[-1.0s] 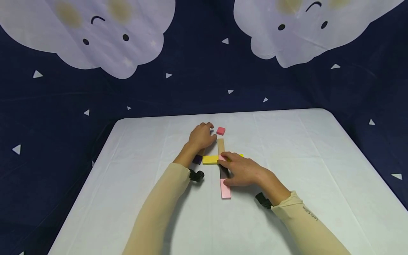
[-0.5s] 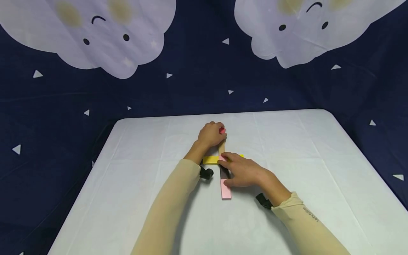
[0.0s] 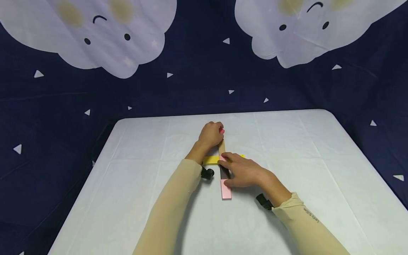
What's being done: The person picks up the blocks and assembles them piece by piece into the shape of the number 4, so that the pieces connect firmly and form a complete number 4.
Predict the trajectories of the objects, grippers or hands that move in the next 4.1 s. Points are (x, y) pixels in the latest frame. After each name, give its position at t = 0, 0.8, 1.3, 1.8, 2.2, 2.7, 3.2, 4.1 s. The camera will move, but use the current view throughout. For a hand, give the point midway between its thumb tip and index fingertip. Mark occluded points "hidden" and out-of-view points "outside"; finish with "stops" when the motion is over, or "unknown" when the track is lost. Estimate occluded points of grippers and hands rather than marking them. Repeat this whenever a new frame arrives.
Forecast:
small red block: (222, 132) (213, 133) (211, 136) stops
left hand: (223, 131) (214, 133) (212, 136) stops

